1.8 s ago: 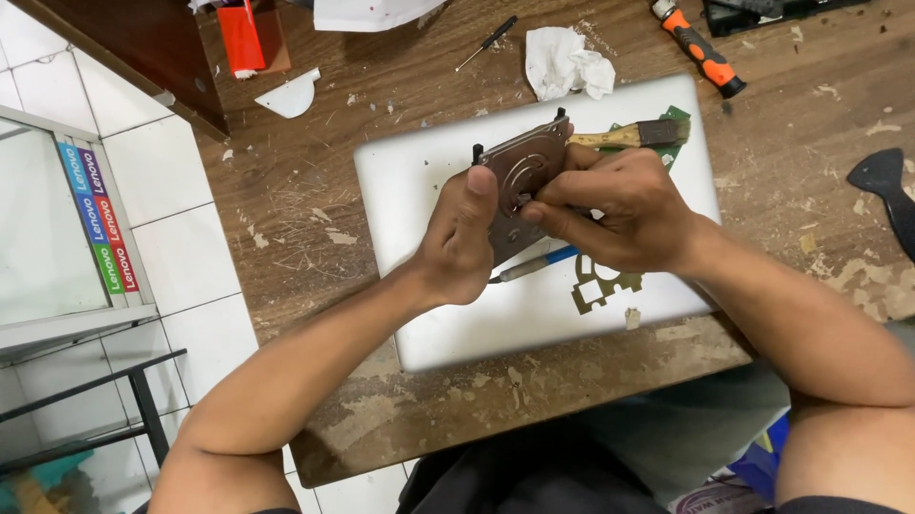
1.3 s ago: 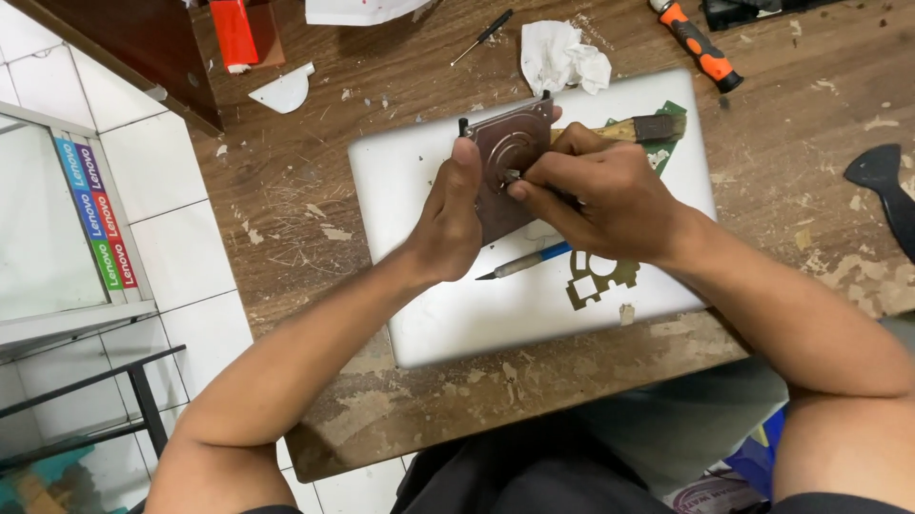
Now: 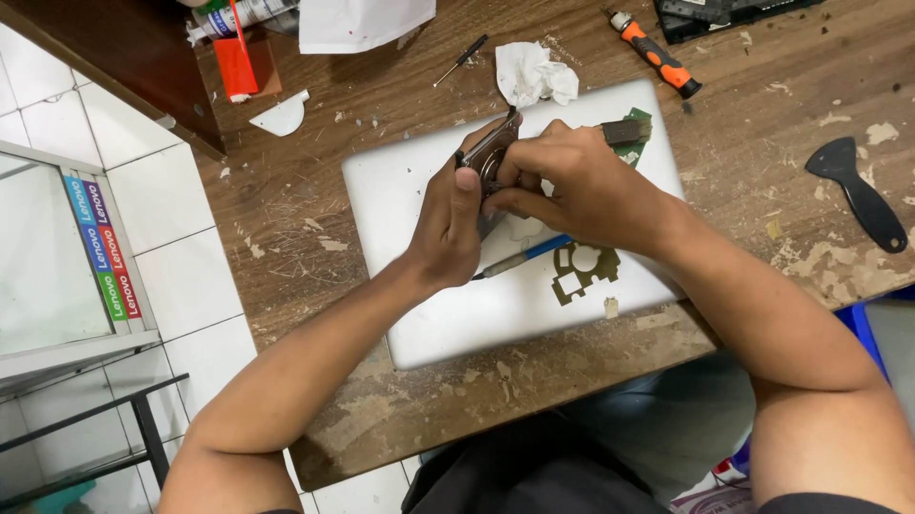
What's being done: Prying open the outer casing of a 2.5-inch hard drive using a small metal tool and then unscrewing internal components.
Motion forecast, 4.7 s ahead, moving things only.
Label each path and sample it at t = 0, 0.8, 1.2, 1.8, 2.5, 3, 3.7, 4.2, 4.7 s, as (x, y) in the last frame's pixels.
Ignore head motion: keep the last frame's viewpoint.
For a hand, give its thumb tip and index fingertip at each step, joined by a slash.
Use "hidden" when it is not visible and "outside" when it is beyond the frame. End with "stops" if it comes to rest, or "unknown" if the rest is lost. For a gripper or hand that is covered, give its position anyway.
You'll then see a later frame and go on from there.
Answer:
silver 2.5-inch hard drive: (489, 161) (500, 176) (496, 171) (484, 174) (486, 182) (486, 169) (490, 171) stops
left hand: (459, 175)/(524, 140) (466, 181)/(543, 134) (453, 174)/(543, 169) (429, 131)/(528, 133) (422, 130)/(546, 142) (419, 127)/(525, 134) (470, 163)/(516, 108) (492, 193)/(514, 115) (487, 184)/(515, 115)
right hand: (491, 202)/(506, 194) (498, 207)/(501, 215) (502, 191)/(512, 205) (644, 112)/(600, 88) (573, 213)/(608, 106) (545, 164)/(556, 140) (504, 220)/(533, 185) (503, 219)/(521, 214) (503, 231)/(508, 214)

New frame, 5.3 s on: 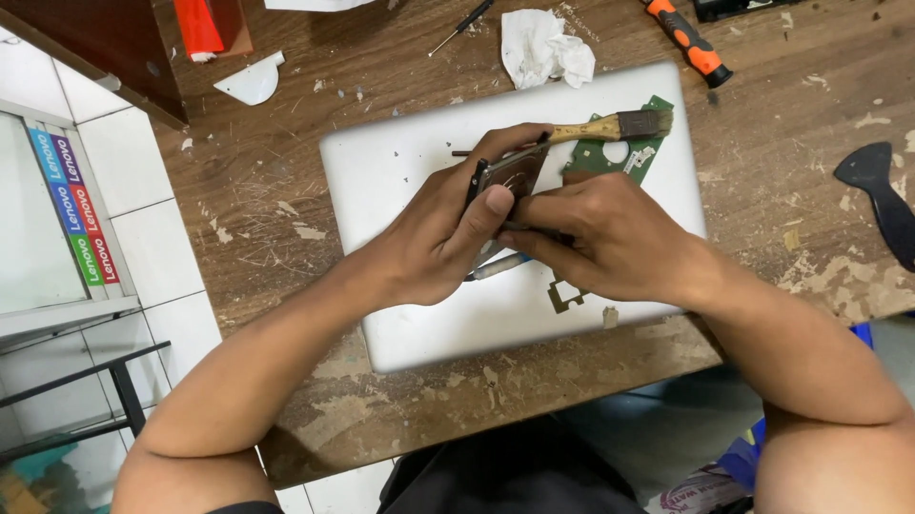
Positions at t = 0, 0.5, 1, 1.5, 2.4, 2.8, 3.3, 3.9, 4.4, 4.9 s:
silver 2.5-inch hard drive: (510, 183) (500, 206) (492, 223) (488, 219) (510, 183) (508, 184) (503, 182) (492, 187) (493, 202) (491, 191)
left hand: (501, 194)/(545, 138) (496, 180)/(535, 233) (498, 190)/(518, 260) (484, 180)/(508, 267) (508, 189)/(548, 138) (500, 202)/(547, 156) (497, 193)/(547, 148) (489, 181)/(549, 134) (503, 168)/(510, 215) (472, 158)/(537, 175)
right hand: (507, 236)/(531, 246) (512, 264)/(577, 257) (511, 274)/(584, 267) (510, 268)/(512, 275) (503, 227)/(534, 225) (505, 244)/(531, 221) (504, 221)/(537, 211) (513, 202)/(539, 205) (515, 219)/(541, 205) (512, 220)/(515, 184)

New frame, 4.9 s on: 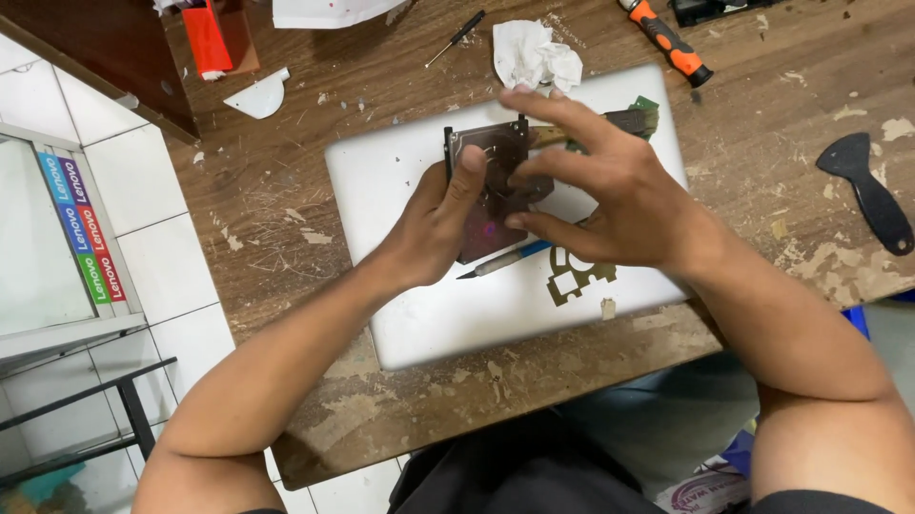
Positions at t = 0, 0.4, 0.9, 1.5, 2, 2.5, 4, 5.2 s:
silver 2.5-inch hard drive: (490, 188) (459, 160) (504, 134) (525, 189) (510, 191) (514, 170) (512, 174) (507, 185)
left hand: (472, 156)/(534, 174) (381, 151)/(476, 116) (510, 152)/(437, 45) (483, 147)/(547, 139) (471, 188)/(520, 94) (504, 202)/(541, 107) (514, 203)/(530, 108) (491, 172)/(543, 121)
right hand: (512, 216)/(513, 182) (506, 242)/(522, 196) (518, 177)/(561, 178) (551, 164)/(554, 144) (517, 232)/(550, 185) (518, 211)/(525, 194) (539, 191)/(537, 190) (518, 196)/(527, 186)

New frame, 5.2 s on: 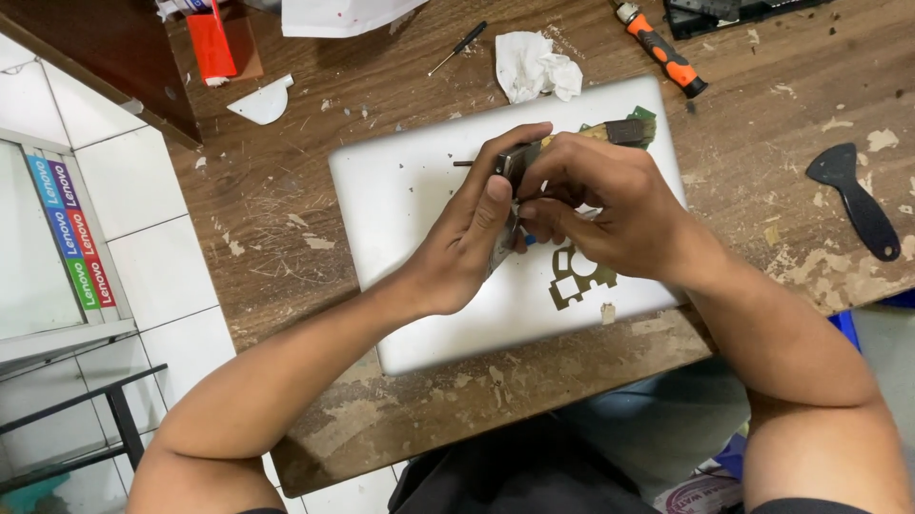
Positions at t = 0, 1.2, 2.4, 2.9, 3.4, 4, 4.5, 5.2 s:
silver 2.5-inch hard drive: (512, 194) (520, 204) (525, 198) (517, 211) (518, 215) (510, 209) (519, 208) (516, 202)
left hand: (498, 182)/(546, 132) (511, 197)/(556, 151) (511, 202)/(558, 160) (498, 182)/(553, 156) (479, 156)/(556, 160) (479, 157)/(561, 152) (503, 181)/(556, 153) (505, 178)/(552, 154)
right hand: (521, 205)/(531, 195) (515, 224)/(545, 213) (536, 211)/(557, 235) (538, 216)/(543, 227) (523, 219)/(526, 216) (507, 247)/(527, 197) (509, 247)/(540, 204) (525, 203)/(528, 194)

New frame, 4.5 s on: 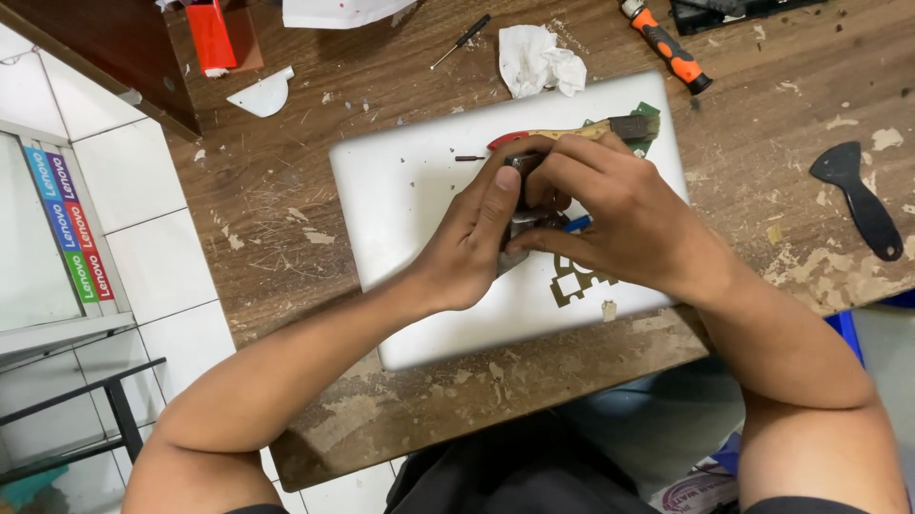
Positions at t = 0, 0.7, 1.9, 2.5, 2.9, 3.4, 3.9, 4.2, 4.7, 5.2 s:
silver 2.5-inch hard drive: (522, 204) (519, 198) (503, 198) (489, 188) (502, 186) (503, 193) (515, 195) (514, 192) (502, 182) (497, 179)
left hand: (507, 177)/(560, 148) (508, 173)/(556, 150) (477, 167)/(537, 133) (444, 138)/(519, 123) (461, 125)/(546, 129) (490, 155)/(547, 142) (506, 168)/(552, 147) (505, 165)/(549, 144) (485, 151)/(539, 132) (463, 129)/(541, 122)
right hand: (512, 243)/(543, 200) (527, 199)/(532, 190) (518, 204)/(539, 234) (504, 195)/(507, 210) (518, 193)/(514, 203) (514, 199)/(525, 183) (523, 195)/(532, 199) (554, 194)/(532, 200) (528, 186)/(525, 204) (521, 194)/(507, 188)

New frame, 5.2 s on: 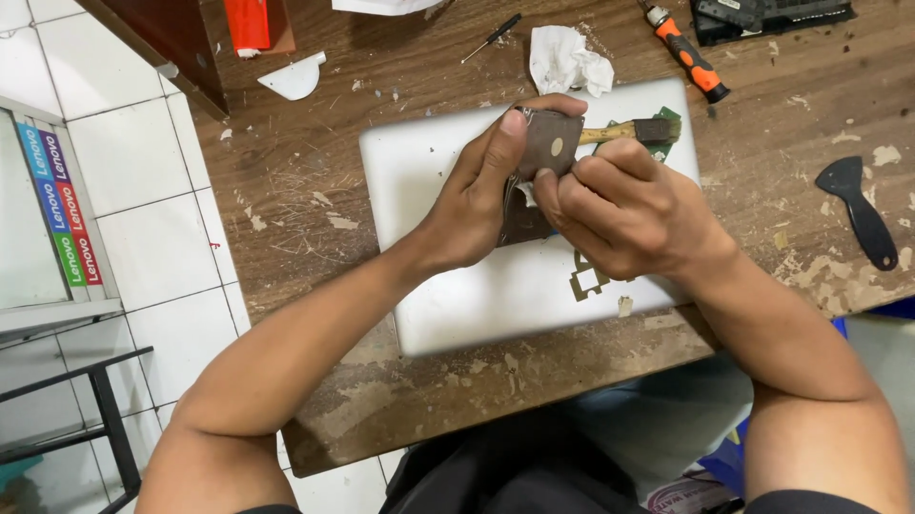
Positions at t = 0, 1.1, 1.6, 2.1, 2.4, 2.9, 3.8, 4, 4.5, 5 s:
silver 2.5-inch hard drive: (538, 168) (532, 165) (523, 158) (497, 146) (494, 145) (461, 120) (451, 183) (463, 190) (490, 156) (513, 141)
left hand: (513, 116)/(582, 116) (529, 128)/(579, 130) (517, 123)/(561, 103) (470, 100)/(520, 73) (468, 94)/(515, 66) (419, 81)/(467, 43) (405, 248)/(461, 124) (414, 252)/(473, 134) (451, 171)/(506, 76) (496, 123)/(542, 82)
right hand: (558, 185)/(543, 179) (566, 166)/(561, 187) (551, 181)/(558, 180) (526, 162)/(548, 184) (535, 162)/(546, 181) (528, 148)/(516, 175) (505, 229)/(518, 178) (519, 223)/(504, 187) (515, 182)/(521, 183) (544, 161)/(550, 194)

